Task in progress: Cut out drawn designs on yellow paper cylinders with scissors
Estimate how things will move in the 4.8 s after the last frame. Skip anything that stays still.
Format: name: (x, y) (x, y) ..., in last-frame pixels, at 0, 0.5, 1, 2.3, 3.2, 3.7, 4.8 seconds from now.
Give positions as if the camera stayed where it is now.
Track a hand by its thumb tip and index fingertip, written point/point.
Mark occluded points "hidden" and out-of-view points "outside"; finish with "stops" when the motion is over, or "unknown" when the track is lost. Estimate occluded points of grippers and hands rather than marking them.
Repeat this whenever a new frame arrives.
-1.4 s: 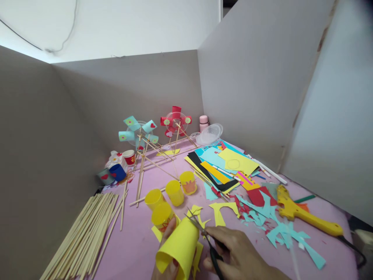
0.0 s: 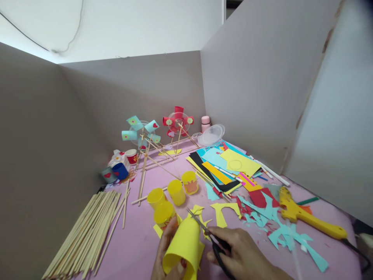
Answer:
black-handled scissors: (212, 240) (211, 240) (214, 233) (210, 231) (226, 217) (223, 213) (226, 209)
yellow paper cylinder: hidden hidden hidden (131, 219) (125, 233) (122, 233) (113, 220)
right hand: (212, 258)/(211, 255) (216, 260)/(216, 258) (210, 248)/(207, 241) (214, 242)/(206, 222) (220, 225)/(223, 208) (218, 221)/(220, 207) (220, 215)/(223, 204)

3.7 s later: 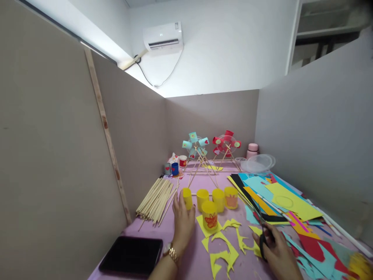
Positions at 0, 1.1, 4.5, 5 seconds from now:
black-handled scissors: (263, 231) (266, 231) outside outside
yellow paper cylinder: (187, 198) (178, 191) (196, 188) (196, 188)
left hand: (191, 203)/(184, 191) (180, 196)/(186, 189) unknown
right hand: (256, 234)/(260, 225) (259, 233)/(263, 226) outside outside/(372, 278)

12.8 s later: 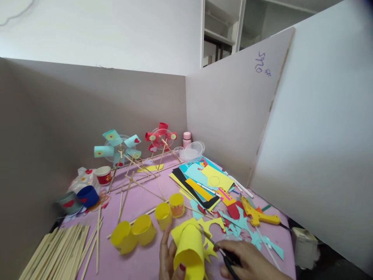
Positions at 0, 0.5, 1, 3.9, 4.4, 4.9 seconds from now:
black-handled scissors: (221, 252) (221, 251) (221, 255) (224, 253) (227, 256) (230, 260)
right hand: (224, 273)/(213, 257) (226, 273)/(217, 260) (220, 275)/(214, 263) (226, 277)/(216, 263) (225, 278)/(223, 271) outside/(232, 278)

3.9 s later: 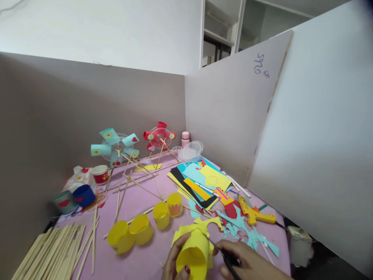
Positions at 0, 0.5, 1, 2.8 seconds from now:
black-handled scissors: (221, 252) (225, 255) (227, 259) (224, 258)
right hand: (224, 275)/(214, 262) (222, 276)/(221, 269) outside/(230, 277) (222, 279)/(221, 274)

